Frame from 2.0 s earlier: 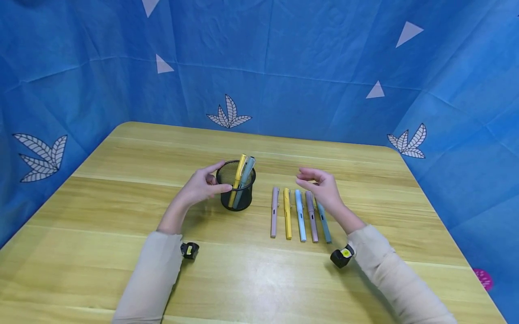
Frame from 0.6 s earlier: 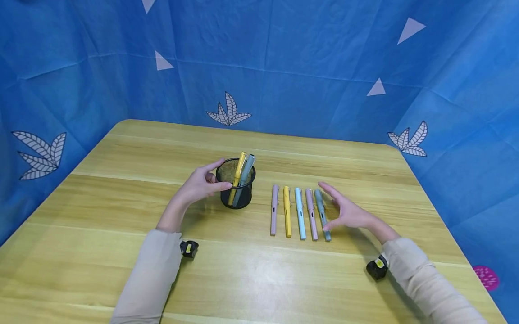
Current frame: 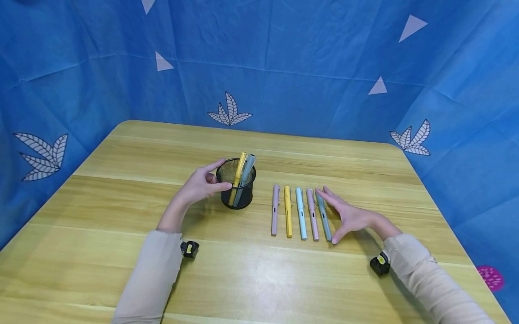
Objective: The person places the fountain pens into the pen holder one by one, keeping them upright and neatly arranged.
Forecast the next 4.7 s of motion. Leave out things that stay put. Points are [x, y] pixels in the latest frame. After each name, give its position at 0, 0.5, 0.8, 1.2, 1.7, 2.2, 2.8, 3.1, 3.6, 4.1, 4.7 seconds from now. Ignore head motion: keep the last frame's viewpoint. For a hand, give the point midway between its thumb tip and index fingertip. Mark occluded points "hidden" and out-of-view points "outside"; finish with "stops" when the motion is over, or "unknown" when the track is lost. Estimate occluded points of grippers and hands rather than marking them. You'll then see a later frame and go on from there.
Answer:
gray-green fountain pen: [324, 215] [324, 215] [324, 215] [324, 215] [322, 211] [322, 208] [325, 211] [328, 213] [331, 214] [331, 209] [331, 197]
right hand: [324, 213] [322, 214] [319, 214] [318, 215] [319, 213] [318, 202] [320, 200] [323, 195] [326, 197] [329, 190] [331, 178]

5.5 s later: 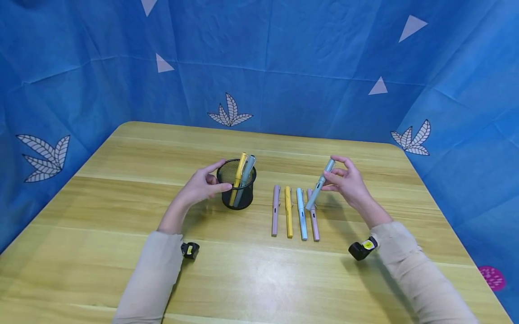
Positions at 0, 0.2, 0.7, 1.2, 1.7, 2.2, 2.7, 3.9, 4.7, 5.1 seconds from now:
gray-green fountain pen: [319, 184] [316, 181] [304, 170] [290, 164] [285, 159] [272, 160] [262, 162] [248, 179] stops
right hand: [327, 165] [325, 160] [317, 151] [307, 146] [303, 142] [291, 142] [277, 143] [260, 158] [261, 164] [271, 163]

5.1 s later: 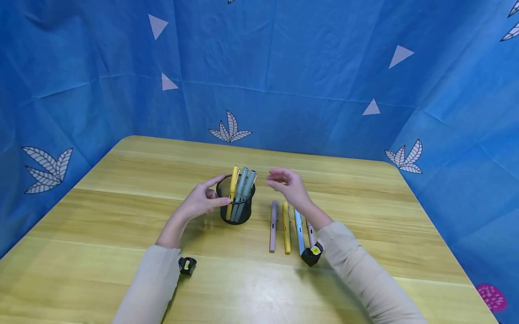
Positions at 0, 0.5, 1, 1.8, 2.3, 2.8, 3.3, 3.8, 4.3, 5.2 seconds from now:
lilac fountain pen: [312, 234] [312, 234] [312, 234] [312, 234] [312, 234] [311, 231] [312, 231] [313, 231] [311, 227] [312, 218]
right hand: [270, 177] [283, 180] [295, 184] [310, 199] [310, 206] [307, 208] [306, 210] [309, 211] [309, 207] [313, 196]

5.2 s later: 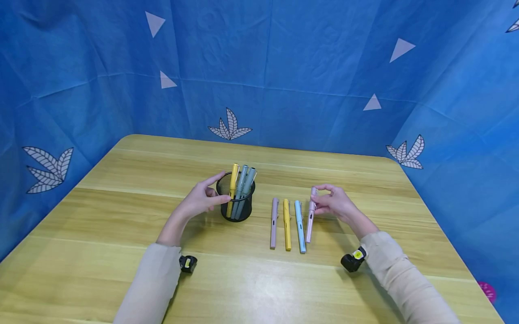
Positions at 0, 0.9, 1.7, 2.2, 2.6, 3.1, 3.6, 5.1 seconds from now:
lilac fountain pen: [311, 215] [301, 191] [287, 178] [278, 170] [269, 171] [259, 175] [250, 184] [246, 193]
right hand: [314, 193] [312, 173] [304, 163] [297, 156] [286, 154] [270, 157] [260, 165] [259, 170]

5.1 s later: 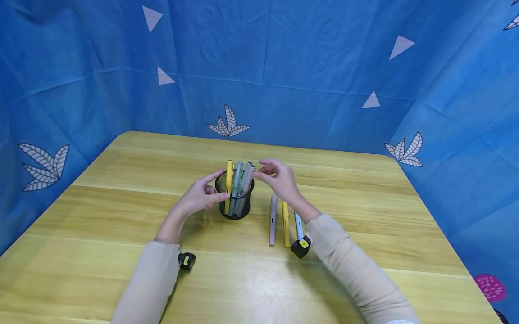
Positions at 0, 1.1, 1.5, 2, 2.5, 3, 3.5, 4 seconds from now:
right hand: [258, 168] [285, 177] [294, 184] [299, 191] [298, 199] [296, 202] [296, 204] [298, 208]

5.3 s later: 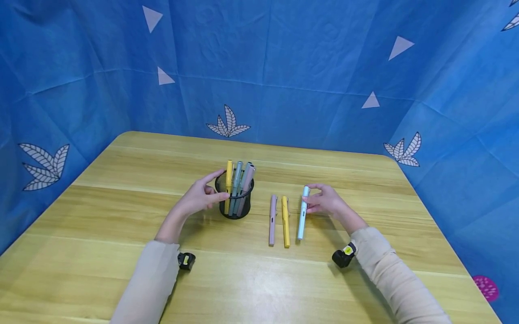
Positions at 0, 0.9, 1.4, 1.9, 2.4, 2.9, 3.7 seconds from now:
light blue fountain pen: [303, 212] [298, 195] [289, 183] [276, 171] [262, 171] [252, 175] [243, 190]
right hand: [306, 192] [307, 177] [302, 168] [293, 158] [278, 154] [263, 158] [249, 171]

